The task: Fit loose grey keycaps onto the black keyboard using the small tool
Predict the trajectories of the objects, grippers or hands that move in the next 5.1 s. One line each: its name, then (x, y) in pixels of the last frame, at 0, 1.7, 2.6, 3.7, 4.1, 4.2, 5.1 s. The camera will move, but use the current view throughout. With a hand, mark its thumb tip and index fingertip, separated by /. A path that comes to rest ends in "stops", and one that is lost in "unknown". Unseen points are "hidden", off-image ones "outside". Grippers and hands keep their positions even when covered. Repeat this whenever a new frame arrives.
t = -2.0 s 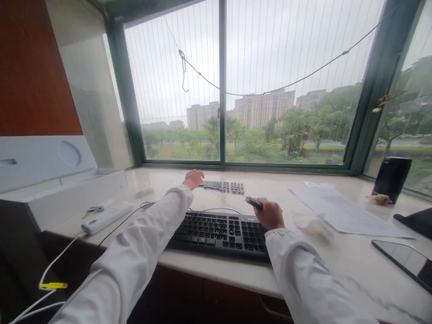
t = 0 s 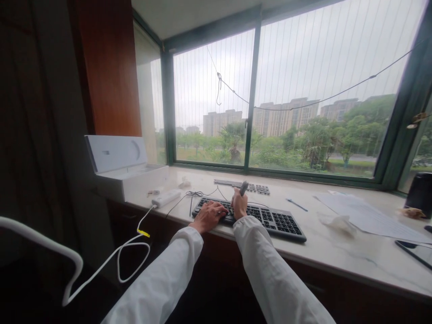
small dark handheld tool: (243, 189) (238, 190) (235, 194) (260, 200) (291, 208) stops
left hand: (225, 214)/(228, 213) (224, 214)/(228, 211) (227, 215)/(227, 212) (219, 205)/(218, 202) (220, 205)/(219, 204) stops
right hand: (235, 188)/(236, 197) (232, 187)/(234, 199) (226, 191)/(228, 203) (257, 197)/(256, 199) (292, 207)/(290, 207) stops

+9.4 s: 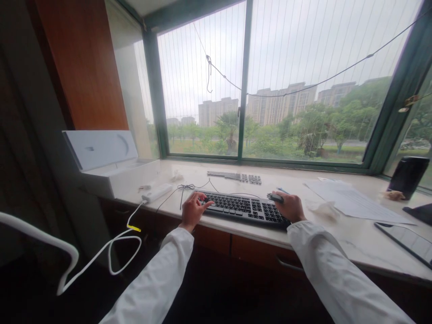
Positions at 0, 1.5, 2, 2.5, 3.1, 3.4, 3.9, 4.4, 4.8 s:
left hand: (213, 202)/(205, 199) (211, 200)/(205, 198) (207, 198)/(205, 194) (207, 199)/(206, 195) (207, 199)/(207, 196) (207, 199)/(207, 195) (207, 199)/(206, 196) (204, 199)/(205, 196) (204, 199)/(204, 194)

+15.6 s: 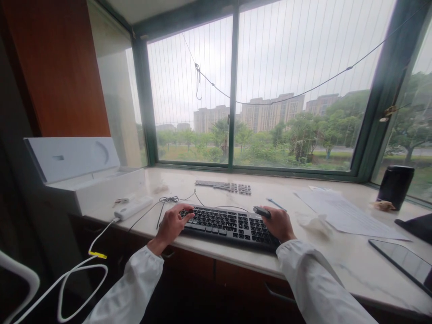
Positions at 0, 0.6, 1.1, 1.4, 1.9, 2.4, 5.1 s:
small dark handheld tool: (262, 212) (264, 212) (267, 209) (267, 209) (266, 209) (266, 209) (210, 197)
left hand: (194, 213)/(194, 209) (213, 183)/(211, 182) (209, 184)/(209, 183) (210, 186)/(211, 185) (211, 186)/(211, 186) (211, 186)/(210, 187) (189, 222)/(195, 221)
right hand: (262, 210)/(260, 213) (263, 208)/(261, 215) (268, 205)/(267, 209) (266, 204)/(267, 213) (265, 205)/(268, 213) (266, 205)/(268, 213) (200, 195)/(202, 206)

